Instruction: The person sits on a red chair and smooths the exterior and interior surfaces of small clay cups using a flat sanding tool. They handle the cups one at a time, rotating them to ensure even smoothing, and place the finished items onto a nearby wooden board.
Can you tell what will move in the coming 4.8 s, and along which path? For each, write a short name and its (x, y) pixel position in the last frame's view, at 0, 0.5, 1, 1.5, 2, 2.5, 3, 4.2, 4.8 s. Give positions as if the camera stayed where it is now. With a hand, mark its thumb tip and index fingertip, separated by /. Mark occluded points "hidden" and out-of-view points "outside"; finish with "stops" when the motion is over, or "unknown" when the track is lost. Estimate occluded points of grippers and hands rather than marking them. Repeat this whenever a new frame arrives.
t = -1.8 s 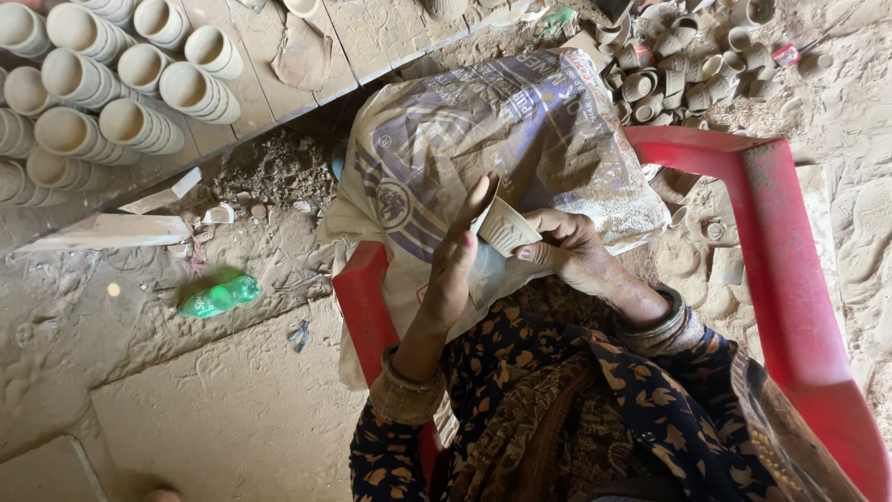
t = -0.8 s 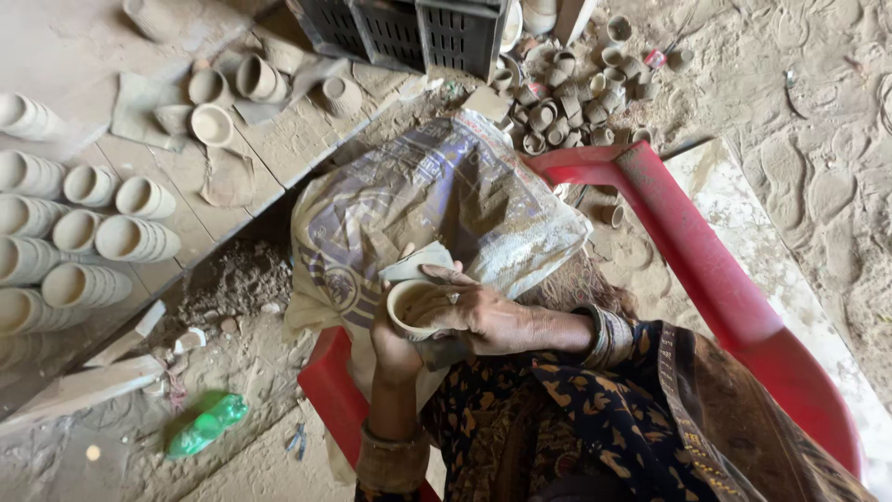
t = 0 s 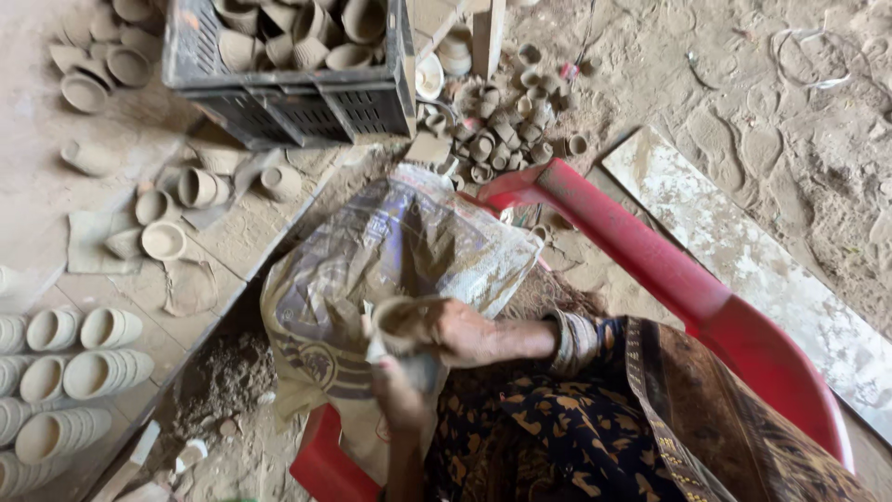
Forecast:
grey sandpaper sheet: (404, 360) (406, 344) (403, 359) (410, 350) (374, 357) (381, 336) (309, 354) (330, 365) (311, 371)
small ribbed clay cup: (401, 325) (403, 313) (405, 325) (405, 319) (404, 342) (400, 358) (340, 285) (119, 370) (98, 379)
left hand: (379, 360)/(398, 323) (407, 364)/(381, 331) (381, 363)/(391, 321) (404, 374)/(380, 340) (378, 368)/(385, 332) (368, 353)/(398, 320) (266, 383)/(274, 347) (283, 381)/(295, 353) (274, 393)/(286, 363)
right hand: (410, 360)/(390, 345) (409, 351)/(396, 334) (404, 354)/(390, 344) (413, 351)/(392, 336) (409, 375)/(394, 359) (428, 371)/(403, 371) (396, 287)/(379, 273) (194, 329)/(174, 333) (161, 340)/(144, 358)

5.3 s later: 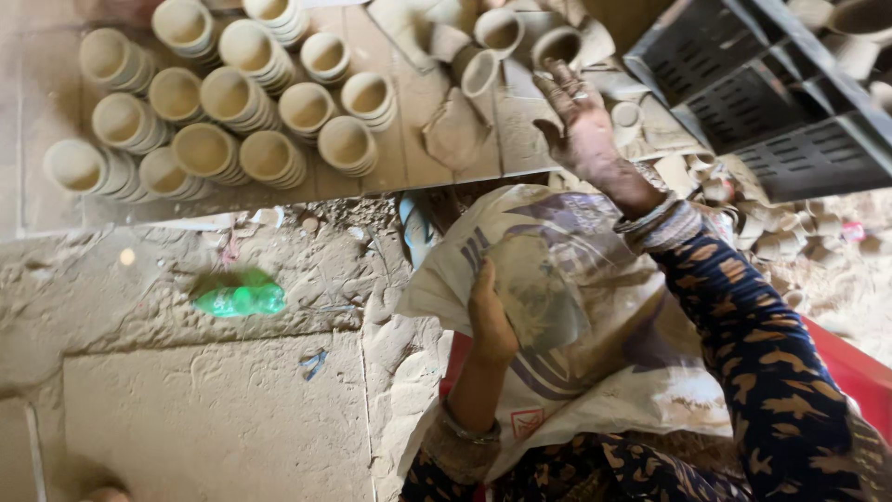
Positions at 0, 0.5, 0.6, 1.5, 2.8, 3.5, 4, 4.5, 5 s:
grey sandpaper sheet: (537, 293) (539, 293) (540, 292) (547, 295) (542, 295) (549, 277) (557, 290) (579, 316) (552, 277)
small ribbed clay cup: (560, 63) (560, 63) (560, 63) (560, 63) (634, 205) (599, 245) (584, 264) (589, 278) (570, 310)
left hand: (484, 262)/(507, 247) (493, 258)/(522, 245) (493, 259)/(520, 246) (500, 259)/(530, 249) (499, 261)/(531, 249) (500, 260)/(529, 237) (538, 290)/(536, 248) (577, 320)/(577, 251) (535, 270)/(567, 260)
right hand: (536, 124)/(538, 79) (582, 122)/(599, 88) (567, 106)/(583, 69) (564, 118)/(562, 94) (676, 193)/(662, 182) (638, 244)/(630, 233) (591, 295)/(589, 276) (598, 313)/(595, 282) (557, 331)/(562, 316)

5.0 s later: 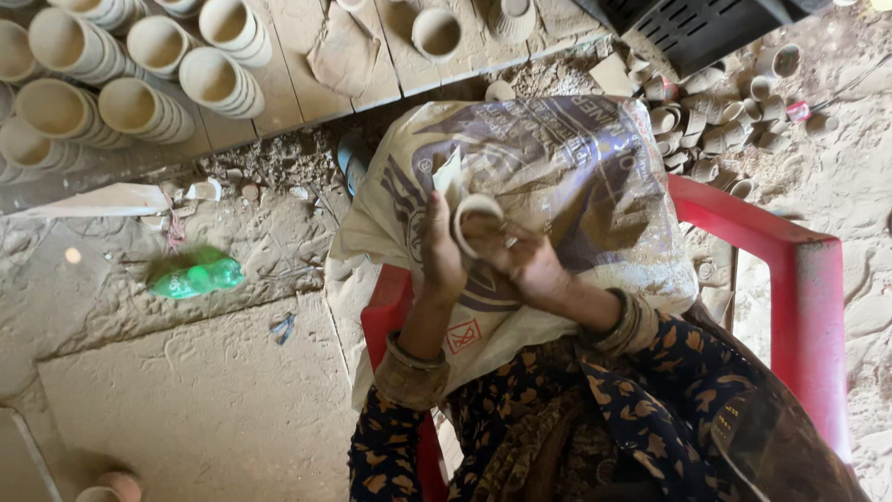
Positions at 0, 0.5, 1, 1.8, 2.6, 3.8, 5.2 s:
grey sandpaper sheet: (454, 195) (492, 189) (505, 211) (575, 233) (567, 210) (550, 226) (566, 227)
small ribbed clay cup: (481, 226) (495, 236) (543, 240) (582, 239) (579, 229) (583, 235) (585, 242)
left hand: (430, 189)/(471, 177) (447, 198)/(487, 196) (479, 213)/(508, 195) (580, 270)/(565, 208) (530, 222)/(533, 177) (557, 225)/(561, 194) (569, 247)/(568, 206)
right hand: (474, 250)/(470, 233) (506, 246)/(531, 216) (522, 251)/(553, 223) (552, 253)/(557, 232) (550, 239)/(553, 221) (574, 234)/(569, 223) (575, 241)/(572, 241)

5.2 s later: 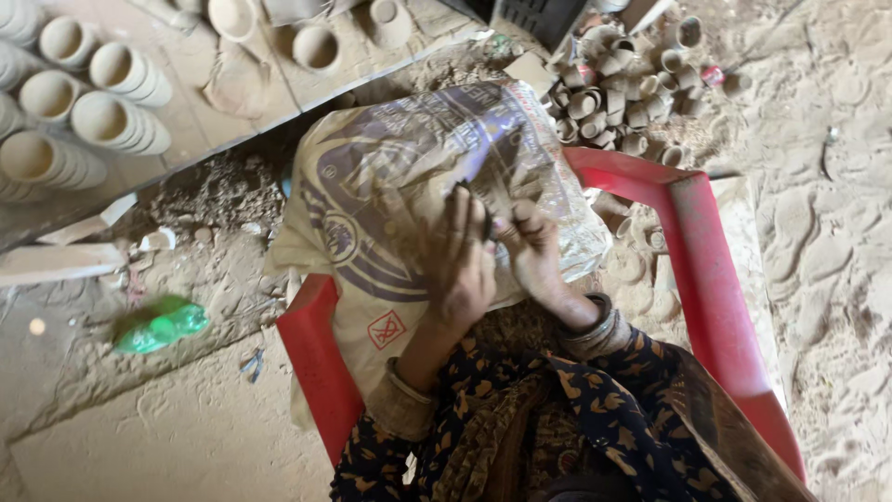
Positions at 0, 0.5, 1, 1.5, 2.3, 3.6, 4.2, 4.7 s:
grey sandpaper sheet: (471, 212) (455, 199) (432, 205) (450, 234) (417, 216) (488, 228) (461, 216) (490, 230)
small ribbed clay cup: (499, 223) (482, 221) (510, 202) (518, 198) (528, 214) (517, 208) (518, 214) (525, 201)
left hand: (480, 231)/(465, 193) (454, 211)/(445, 169) (432, 251)/(418, 207) (449, 235)/(444, 207) (406, 223)/(404, 183) (505, 242)/(507, 211) (444, 214)/(449, 169) (517, 256)/(508, 216)
right hand: (497, 226)/(493, 226) (483, 236)/(483, 241) (526, 227)/(520, 212) (534, 217)/(527, 204) (565, 221)/(553, 209) (529, 227)/(518, 215) (550, 223)/(536, 211) (541, 218)/(526, 208)

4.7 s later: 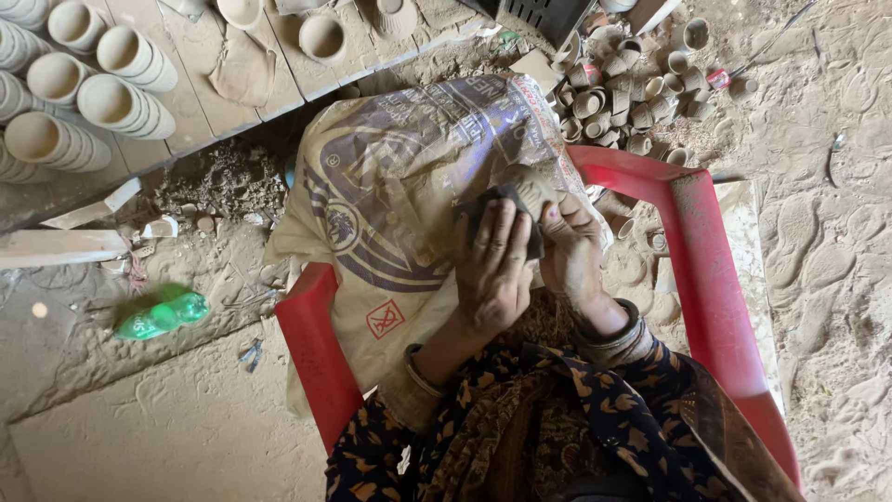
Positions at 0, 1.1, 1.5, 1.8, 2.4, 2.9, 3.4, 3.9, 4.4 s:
grey sandpaper sheet: (499, 223) (479, 238) (472, 182) (492, 196) (483, 228) (455, 224) (460, 234) (516, 227) (454, 224)
small ribbed clay cup: (535, 195) (516, 206) (494, 235) (520, 217) (527, 205) (526, 207) (524, 205) (538, 190) (530, 194)
left hand: (524, 250)/(518, 210) (473, 262)/(475, 214) (488, 213)/(477, 165) (507, 226)/(501, 185) (523, 233)/(520, 193) (419, 214)/(446, 230) (441, 259)/(448, 204) (534, 239)/(524, 197) (426, 222)/(434, 179)
right hand: (550, 213)/(536, 203) (550, 225)/(530, 205) (504, 252)/(496, 230) (519, 231)/(510, 213) (543, 219)/(535, 201) (573, 205)/(541, 182) (574, 205)/(534, 179) (549, 217)/(542, 204) (564, 191)/(541, 168)

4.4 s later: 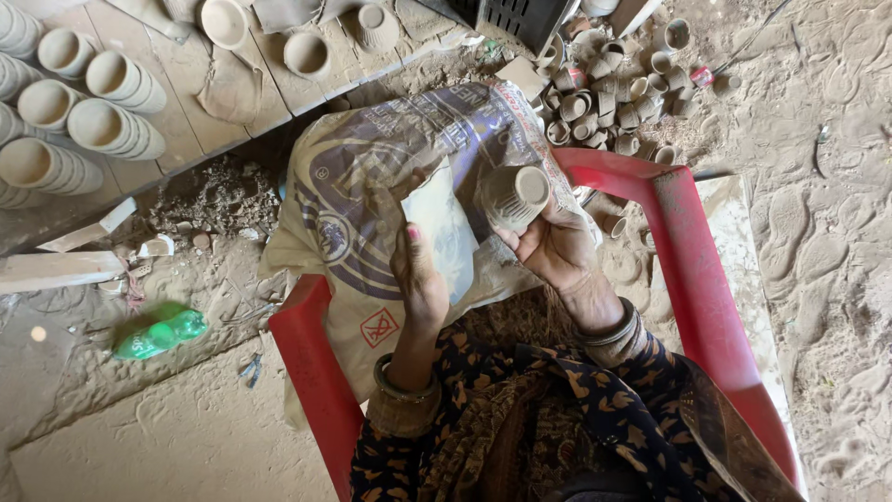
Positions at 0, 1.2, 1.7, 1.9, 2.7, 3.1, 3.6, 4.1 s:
grey sandpaper sheet: (440, 230) (470, 207) (485, 241) (484, 245) (505, 219) (506, 222) (478, 247) (498, 222)
small ribbed clay cup: (517, 197) (508, 202) (516, 200) (526, 189) (529, 203) (534, 213) (499, 226) (527, 225)
left hand: (412, 230)/(419, 188) (494, 216)/(482, 179) (464, 213)/(481, 199) (458, 230)/(471, 201) (522, 241)/(511, 196) (525, 253)/(521, 213) (456, 228)/(476, 229) (518, 246)/(518, 211)
right hand: (550, 192)/(526, 170) (537, 201)/(513, 188) (521, 245)/(520, 191) (545, 219)/(540, 190) (530, 238)/(524, 217) (524, 243)/(517, 220) (514, 254)/(511, 231) (521, 248)/(516, 209)

